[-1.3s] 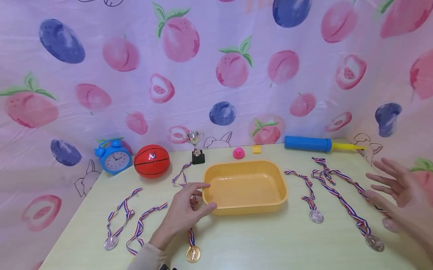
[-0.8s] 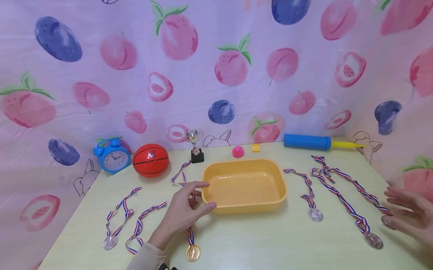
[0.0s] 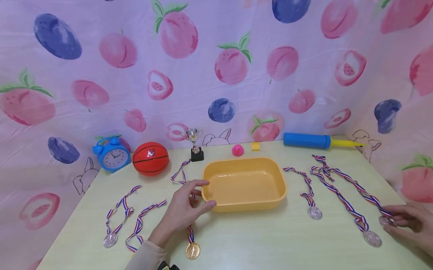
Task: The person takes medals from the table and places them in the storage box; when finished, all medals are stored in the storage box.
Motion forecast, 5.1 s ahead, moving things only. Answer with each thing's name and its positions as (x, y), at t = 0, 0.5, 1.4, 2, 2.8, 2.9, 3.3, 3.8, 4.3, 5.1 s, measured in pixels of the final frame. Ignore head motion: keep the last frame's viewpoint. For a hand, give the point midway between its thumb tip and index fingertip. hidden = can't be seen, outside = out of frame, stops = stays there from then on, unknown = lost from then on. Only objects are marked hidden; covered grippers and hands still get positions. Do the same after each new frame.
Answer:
silver medal with striped ribbon: (387, 221) (385, 221) (381, 217) (383, 208) (370, 189) (368, 183) (359, 157) (350, 134) (327, 115) (258, 109)
right hand: (368, 212) (368, 210) (367, 209) (366, 197) (355, 181) (354, 177) (346, 156) (337, 135) (317, 118) (253, 113)

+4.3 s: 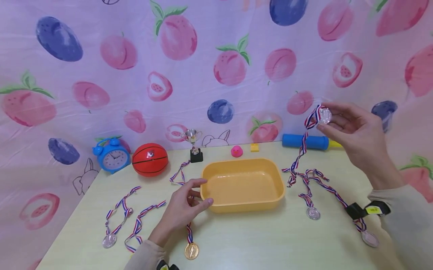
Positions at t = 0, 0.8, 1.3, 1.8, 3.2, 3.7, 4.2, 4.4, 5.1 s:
silver medal with striped ribbon: (324, 116) (256, 110) (234, 135) (225, 160) (220, 198) stops
right hand: (314, 119) (251, 114) (230, 135) (222, 158) (237, 156) (281, 146) (338, 164) (348, 175) (355, 211)

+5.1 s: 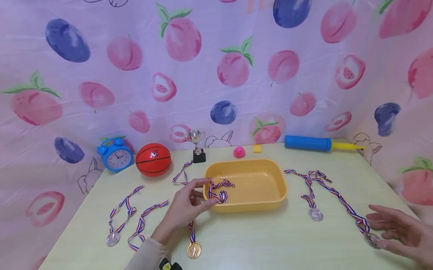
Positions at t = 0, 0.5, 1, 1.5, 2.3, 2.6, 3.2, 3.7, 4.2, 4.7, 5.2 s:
silver medal with striped ribbon: (373, 241) (373, 240) (368, 237) (367, 234) (369, 218) (363, 214) (357, 203) (347, 190) (339, 165) (334, 143) (316, 124)
right hand: (359, 213) (353, 226) (350, 227) (348, 224) (354, 210) (348, 205) (343, 193) (332, 184) (327, 164) (322, 142) (305, 125)

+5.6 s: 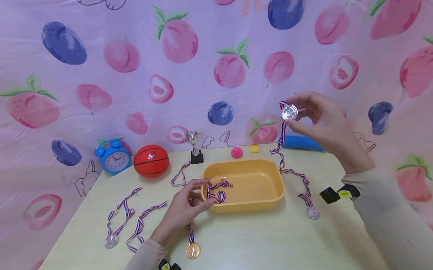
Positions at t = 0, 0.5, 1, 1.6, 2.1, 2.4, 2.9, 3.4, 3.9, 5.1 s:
silver medal with striped ribbon: (290, 113) (266, 110) (237, 131) (233, 156) (233, 173) (232, 185) (234, 199) stops
right hand: (281, 114) (259, 113) (234, 132) (230, 155) (229, 171) (229, 178) (234, 173) (255, 159) (284, 155) (304, 194)

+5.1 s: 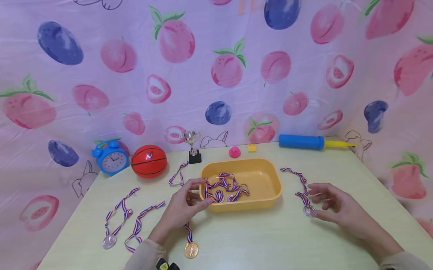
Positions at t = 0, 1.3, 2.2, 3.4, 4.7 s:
silver medal with striped ribbon: (309, 211) (312, 210) (316, 189) (282, 132) (252, 169)
right hand: (302, 193) (299, 203) (305, 184) (275, 132) (246, 166)

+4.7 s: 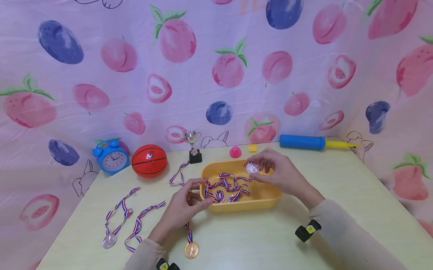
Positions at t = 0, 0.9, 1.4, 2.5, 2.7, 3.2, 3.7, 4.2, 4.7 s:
silver medal with striped ribbon: (252, 170) (249, 196) stops
left hand: (210, 185) (210, 186) (210, 186) (204, 182) (198, 184) (192, 204) (197, 224) (198, 230) (196, 230)
right hand: (246, 166) (266, 165) (272, 176) stops

